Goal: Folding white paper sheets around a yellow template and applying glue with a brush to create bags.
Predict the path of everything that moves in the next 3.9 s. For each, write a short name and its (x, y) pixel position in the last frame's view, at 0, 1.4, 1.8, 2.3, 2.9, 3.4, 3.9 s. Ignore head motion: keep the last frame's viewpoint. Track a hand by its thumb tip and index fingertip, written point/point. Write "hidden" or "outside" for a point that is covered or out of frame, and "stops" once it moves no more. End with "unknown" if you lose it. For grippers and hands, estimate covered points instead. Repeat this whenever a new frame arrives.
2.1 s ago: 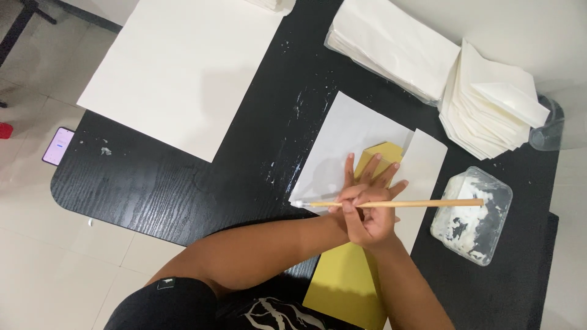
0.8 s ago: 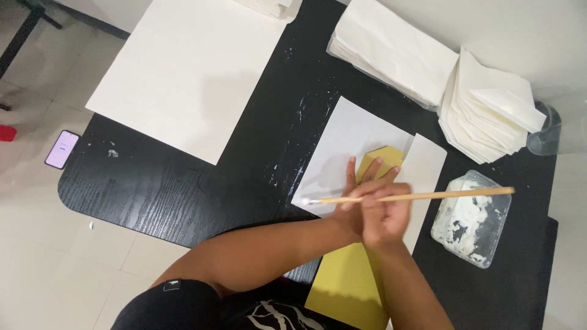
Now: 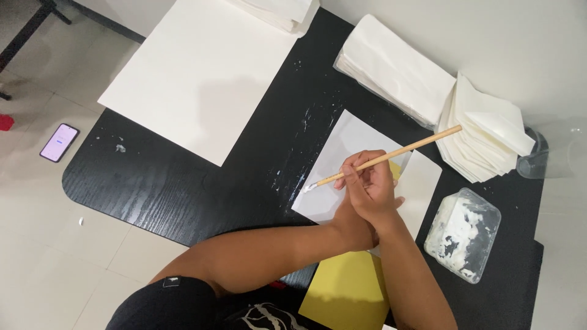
long wooden glue brush: (382, 159) (409, 155) (394, 155) (403, 155) (404, 156) (423, 150) (394, 153)
left hand: (392, 228)/(378, 198) (389, 232)/(378, 191) (384, 233)/(374, 190) (384, 233)/(375, 187) (386, 234)/(376, 188) (395, 234)/(388, 189) (389, 234)/(374, 189)
right hand: (349, 166)/(357, 165) (376, 155)/(384, 156) (361, 158)/(369, 157) (369, 153)/(377, 154) (374, 155)/(382, 156) (379, 155)/(399, 146) (355, 166)/(370, 151)

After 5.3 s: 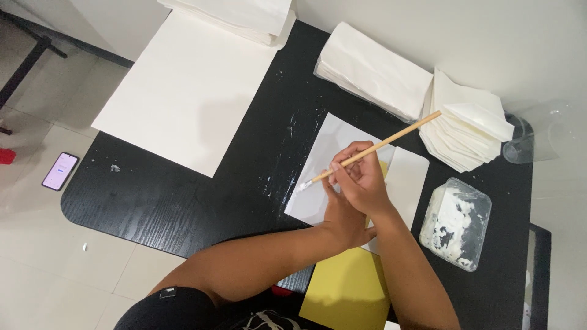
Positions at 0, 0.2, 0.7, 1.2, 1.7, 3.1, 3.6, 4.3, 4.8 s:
long wooden glue brush: (370, 150) (392, 149) (375, 153) (359, 179) (403, 126) (382, 141) (400, 133) (399, 123) (396, 122)
left hand: (383, 228)/(360, 189) (383, 226)/(365, 184) (383, 227)/(365, 185) (344, 193)/(329, 180) (384, 227)/(375, 187) (375, 227)/(367, 188) (382, 229)/(376, 187) stops
right hand: (336, 163)/(346, 153) (347, 152)/(360, 144) (337, 163)/(349, 155) (324, 183)/(328, 175) (364, 136)/(376, 129) (344, 148)/(354, 148) (367, 132)/(378, 130) (356, 133)/(364, 120) (355, 133)/(361, 119)

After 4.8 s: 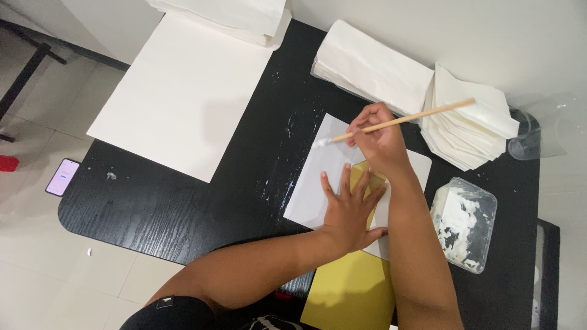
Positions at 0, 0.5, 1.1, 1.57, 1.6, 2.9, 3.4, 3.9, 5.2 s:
long wooden glue brush: (396, 122) (402, 124) (392, 136) (392, 126) (394, 123) (538, 170) (558, 283) (570, 286) (502, 153)
right hand: (355, 134)/(360, 120) (358, 129)/(364, 116) (349, 132)/(356, 121) (352, 134)/(354, 125) (353, 132)/(355, 123) (466, 151)/(497, 148) (521, 252)/(523, 256) (526, 255)/(528, 257) (476, 143)/(490, 138)

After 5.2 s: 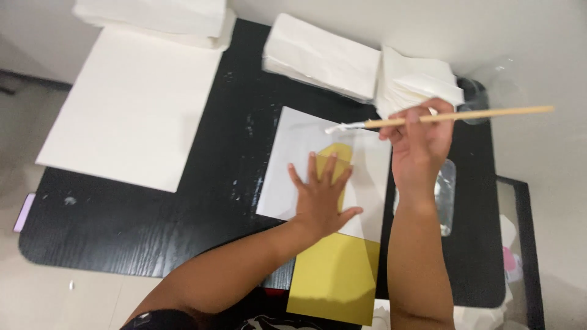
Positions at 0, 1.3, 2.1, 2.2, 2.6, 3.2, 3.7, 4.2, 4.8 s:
long wooden glue brush: (440, 117) (355, 88) (341, 96) (343, 101) (336, 101) (344, 85) (351, 86) (352, 87) (353, 90)
left hand: (362, 210)/(350, 169) (351, 209)/(345, 172) stops
right hand: (416, 112)/(429, 105) (318, 100)/(324, 87) (305, 117)/(308, 105) (307, 112)/(309, 103) (302, 122)/(304, 112) (312, 102)/(317, 92) (318, 97)/(324, 85) (320, 97)/(326, 87) (322, 92)/(328, 86)

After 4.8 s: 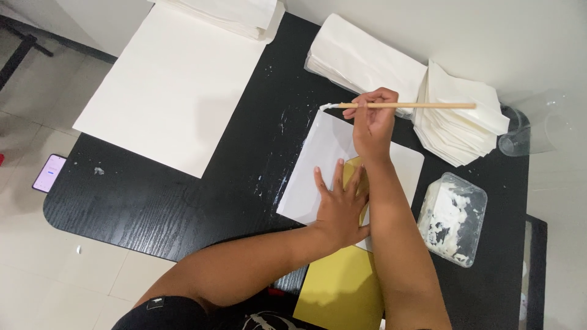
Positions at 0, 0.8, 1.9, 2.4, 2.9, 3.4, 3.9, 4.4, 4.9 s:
long wooden glue brush: (398, 105) (397, 99) (479, 100) outside (494, 199) (482, 193) stops
left hand: (372, 226)/(369, 186) (372, 226)/(369, 186) (384, 228)/(376, 184) (385, 232)/(381, 188) (384, 229)/(379, 186) (380, 228)/(378, 186) (359, 182)/(358, 158) (349, 137)/(342, 123) (343, 128)/(338, 121)
right hand: (364, 102)/(372, 97) (361, 103)/(369, 98) (421, 102)/(445, 71) (541, 227)/(576, 218) (464, 203)/(498, 193) (390, 186)/(395, 164) (381, 185)/(388, 163) stops

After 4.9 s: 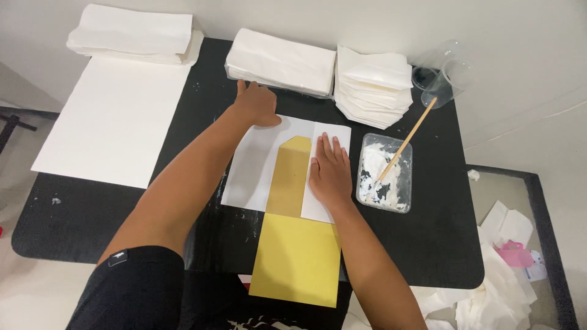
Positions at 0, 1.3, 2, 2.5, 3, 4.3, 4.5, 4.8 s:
white paper sheet with side flap: (289, 166) (292, 169) (303, 167) (308, 169) stops
left hand: (274, 120)/(269, 116) (250, 204)/(219, 158) (270, 191)/(251, 165) (281, 194)/(267, 166) (292, 202)/(292, 171) (319, 207)/(318, 181) (318, 188)/(320, 165) (322, 154)/(323, 136)
right hand: (314, 158)/(319, 138) (314, 159)/(320, 139) (314, 160)/(319, 140) (321, 164)/(321, 139) (326, 169)/(324, 137) (322, 151)/(324, 137) (320, 149)/(326, 136) (327, 147)/(330, 134)

